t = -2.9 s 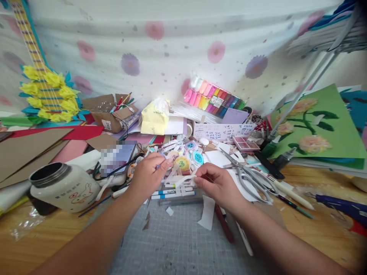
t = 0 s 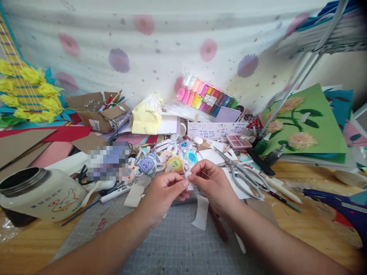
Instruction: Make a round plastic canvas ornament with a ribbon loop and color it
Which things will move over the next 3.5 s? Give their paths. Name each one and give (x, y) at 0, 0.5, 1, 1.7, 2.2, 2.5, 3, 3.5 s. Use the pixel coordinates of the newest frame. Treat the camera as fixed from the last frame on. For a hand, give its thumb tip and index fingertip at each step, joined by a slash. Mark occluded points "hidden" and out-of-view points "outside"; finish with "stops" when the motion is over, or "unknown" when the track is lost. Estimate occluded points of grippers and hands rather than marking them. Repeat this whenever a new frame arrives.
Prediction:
white ribbon strip: (189, 181) (188, 181) (188, 183) (189, 184) (192, 184) (189, 185) (188, 184) (170, 166)
left hand: (191, 181)/(190, 187) (188, 176)/(190, 189) (188, 180)/(189, 189) (194, 192)/(188, 196) (192, 186)/(188, 192) (193, 186)/(187, 194) (192, 187)/(186, 195) (172, 166)/(170, 172)
right hand: (187, 177)/(194, 174) (186, 176)/(193, 174) (186, 178)/(192, 175) (186, 180)/(194, 176) (190, 176)/(197, 173) (189, 177)/(194, 174) (189, 176)/(194, 175) (198, 182)/(182, 174)

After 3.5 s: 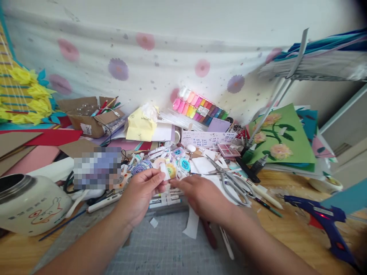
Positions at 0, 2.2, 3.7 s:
white ribbon strip: (165, 173) (152, 166) (145, 167)
large silver scissors: (228, 180) (178, 204) hidden
left hand: (167, 173)/(165, 179) (155, 169)/(156, 173) (149, 168)/(145, 173)
right hand: (192, 189)/(176, 182) (178, 237)/(173, 201) unknown

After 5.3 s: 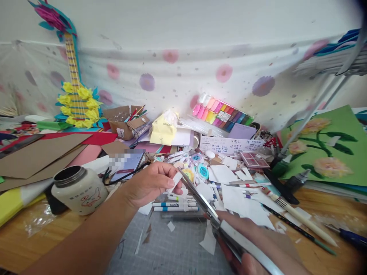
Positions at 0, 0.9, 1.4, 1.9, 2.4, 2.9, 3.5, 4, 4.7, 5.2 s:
white ribbon strip: (175, 181) (170, 184) (168, 187) (154, 231) (143, 231) (182, 206) (198, 196) (193, 192) (188, 185) (186, 186)
large silver scissors: (217, 222) (205, 217) (205, 242) outside (278, 259) (269, 221) (270, 213) stops
left hand: (177, 184)/(174, 186) (171, 188)/(167, 189) (170, 192)/(162, 189) (157, 238)/(146, 230) (148, 233)/(139, 240) (185, 207)/(179, 214) (200, 201)/(196, 208) (194, 191)/(192, 198) (190, 183)/(188, 188) (188, 182)/(189, 185)
right hand: (238, 262)/(217, 217) (217, 261)/(204, 214) unknown

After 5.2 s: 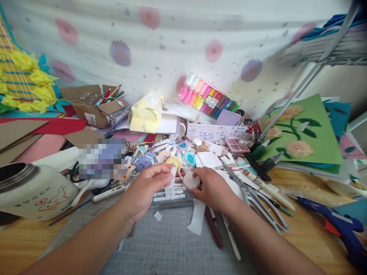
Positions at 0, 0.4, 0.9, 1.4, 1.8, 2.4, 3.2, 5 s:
white ribbon strip: (172, 176) (181, 188) (185, 185) (187, 180) (189, 180) (188, 190) (187, 194) (189, 186)
round white plastic canvas: (191, 181) (184, 186) (186, 195) (188, 193) (191, 197) (189, 210) (192, 210) (193, 190)
left hand: (174, 173)/(175, 175) (182, 187)/(179, 192) (188, 189)/(184, 199) (186, 188)/(185, 199) (188, 192)/(185, 201) (186, 190)/(188, 195) (193, 204)/(187, 207) (194, 193)/(186, 198)
right hand: (195, 189)/(193, 177) (193, 196)/(183, 183) (187, 188)/(185, 190) (193, 181)/(195, 186) (205, 181)/(199, 181) (195, 199)/(185, 202) (190, 197)/(185, 200) outside

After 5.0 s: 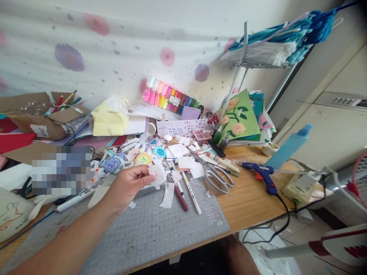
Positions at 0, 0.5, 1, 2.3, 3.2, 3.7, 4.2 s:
white ribbon strip: (152, 171) (149, 174) (143, 173) (135, 176) (133, 173) (130, 167) (129, 168)
round white plastic canvas: (158, 175) (156, 177) (154, 174) (145, 170) (145, 168) (142, 164) (141, 164)
blue hot glue gun: (262, 171) (262, 171) (258, 163) (186, 167) (190, 174) (191, 169) (189, 167)
left hand: (156, 175)/(151, 182) (153, 176)/(148, 185) (150, 175)/(147, 181) (141, 176)/(143, 174) (142, 174)/(140, 172) (140, 168)/(137, 168) (139, 169)/(136, 168)
right hand: (224, 242)/(211, 234) (272, 190)/(273, 185) (255, 172)/(264, 170) (177, 174)/(177, 178) (185, 179)/(181, 176) (181, 175)/(180, 179) (183, 172)/(185, 177)

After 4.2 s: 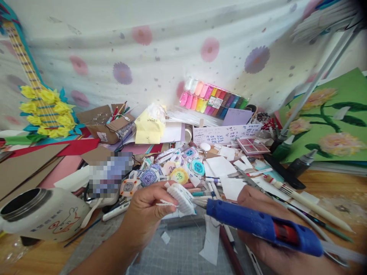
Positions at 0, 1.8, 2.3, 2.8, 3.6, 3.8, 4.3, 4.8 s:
white ribbon strip: (166, 203) hidden (165, 191) (167, 195) (179, 205) (182, 207) (168, 201) (166, 199)
round white plastic canvas: (182, 199) hidden (179, 191) (179, 197) (177, 198) (179, 197) (178, 208) (173, 211)
blue hot glue gun: (264, 226) outside outside outside stops
right hand: (245, 223)/(254, 241) outside outside unknown

